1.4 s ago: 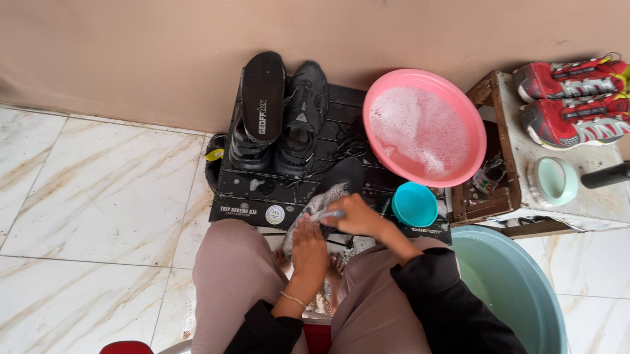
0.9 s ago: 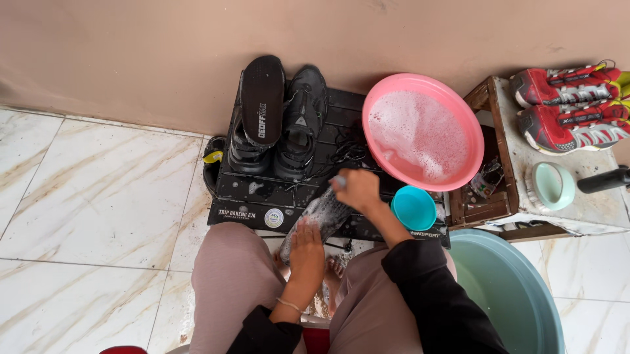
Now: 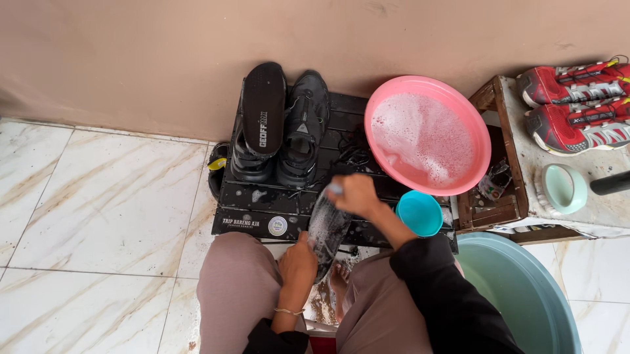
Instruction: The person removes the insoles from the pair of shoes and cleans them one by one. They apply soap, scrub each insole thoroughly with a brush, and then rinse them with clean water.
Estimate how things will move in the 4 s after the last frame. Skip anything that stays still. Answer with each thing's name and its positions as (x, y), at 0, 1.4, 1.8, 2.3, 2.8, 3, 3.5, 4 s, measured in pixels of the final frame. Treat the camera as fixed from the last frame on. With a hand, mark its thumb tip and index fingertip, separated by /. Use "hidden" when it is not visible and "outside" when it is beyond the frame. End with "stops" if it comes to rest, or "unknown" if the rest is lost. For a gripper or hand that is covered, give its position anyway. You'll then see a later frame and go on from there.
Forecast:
black insole: (330, 226) (332, 231) (331, 228) (326, 231) (330, 225) (331, 221) (333, 208) (336, 205)
white and grey scrub brush: (337, 190) (333, 181) (343, 173) (330, 207) (328, 238) (350, 198) (336, 217) (330, 238)
left hand: (309, 240)/(303, 233) (310, 256)/(309, 254) (308, 255)/(306, 253) (306, 252)/(303, 253) (303, 254)/(302, 251) (306, 242)/(303, 241) (309, 228)/(304, 224) (310, 232)/(307, 230)
right hand: (329, 197)/(338, 192) (325, 184)/(333, 185) (336, 173)/(345, 175) (328, 212)/(331, 212) (322, 242)/(334, 247) (345, 200)/(354, 196) (331, 224)/(338, 220) (325, 240)/(323, 238)

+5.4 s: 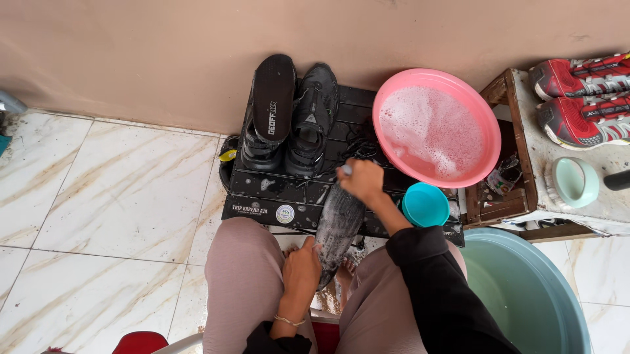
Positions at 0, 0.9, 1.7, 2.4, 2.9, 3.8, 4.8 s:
black insole: (339, 226) (338, 225) (338, 208) (340, 198) (332, 207) (345, 216) (335, 209)
white and grey scrub brush: (348, 171) (358, 183) (411, 153) (315, 233) (336, 183) (375, 166) (330, 204)
left hand: (315, 249)/(315, 247) (315, 246)/(312, 246) (308, 239)/(303, 223) (299, 232)/(305, 224) (338, 259)/(318, 225) (313, 232)/(311, 227) (305, 226)/(300, 221)
right hand: (342, 170)/(350, 177) (344, 172)/(352, 179) (405, 153)/(411, 145) (310, 240)/(308, 239) (331, 184)/(335, 180) (377, 155)/(377, 152) (320, 200)/(320, 201)

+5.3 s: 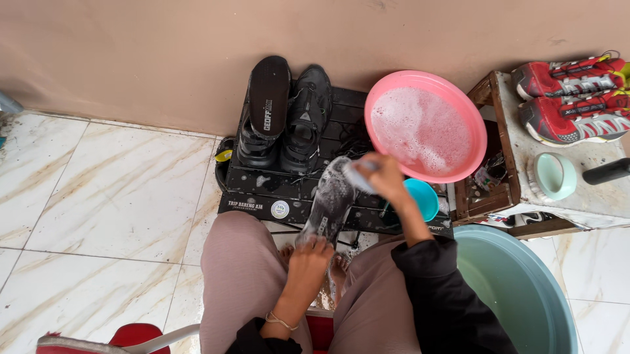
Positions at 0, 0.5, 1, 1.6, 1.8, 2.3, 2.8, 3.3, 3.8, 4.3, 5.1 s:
black insole: (330, 205) (330, 219) (327, 219) (342, 182) (354, 181) (335, 196) (335, 208) (332, 213) (335, 220) (334, 208) (327, 206)
white and grey scrub brush: (360, 175) (329, 189) (351, 167) (363, 171) stops
teal plastic water scoop: (419, 201) (419, 201) (419, 201) (419, 201) (419, 201) (414, 200) (409, 201) (371, 146) (349, 139) (361, 136) (359, 141)
left hand: (321, 256)/(329, 249) (322, 271)/(329, 271) (312, 276)/(327, 268) (344, 234)/(357, 218) (354, 216)/(344, 207) (342, 203)/(318, 176) (330, 195)/(320, 174) (329, 171)/(319, 177) (324, 171)/(322, 170) (319, 171)/(322, 172) (313, 169)/(315, 169)
right hand: (356, 166)/(354, 166) (320, 191)/(324, 200) (345, 166)/(352, 168) (342, 193)/(341, 177) (352, 193)/(356, 178) (427, 196)/(438, 198) (425, 213)/(420, 211) (392, 154)/(385, 137) (372, 145)/(372, 125) (387, 146)/(387, 126) (385, 152)/(384, 126)

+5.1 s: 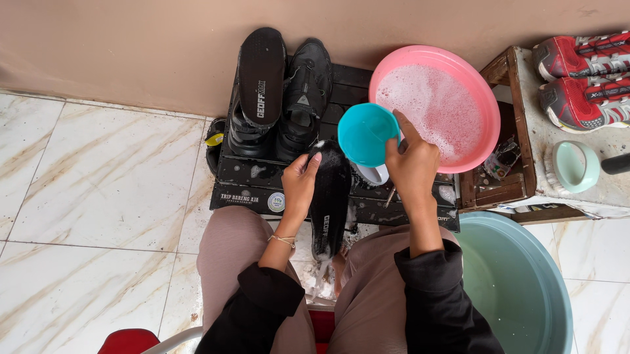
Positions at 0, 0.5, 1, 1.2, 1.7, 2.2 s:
black insole: (330, 200) (331, 188) (317, 181) (318, 180) (320, 174) (330, 180)
teal plastic water scoop: (369, 134) (363, 134) (360, 147) (359, 149) (394, 145) (427, 198)
left hand: (314, 160)/(316, 159) (305, 148)/(307, 143) (287, 148)/(293, 147) (292, 146)/(296, 145) (289, 146)/(294, 141) (305, 150)/(311, 147)
right hand: (397, 145)/(396, 115) (394, 146)/(392, 114) (390, 153)/(386, 126) (388, 154)/(383, 129) (425, 157)/(426, 135) (443, 206)/(443, 195)

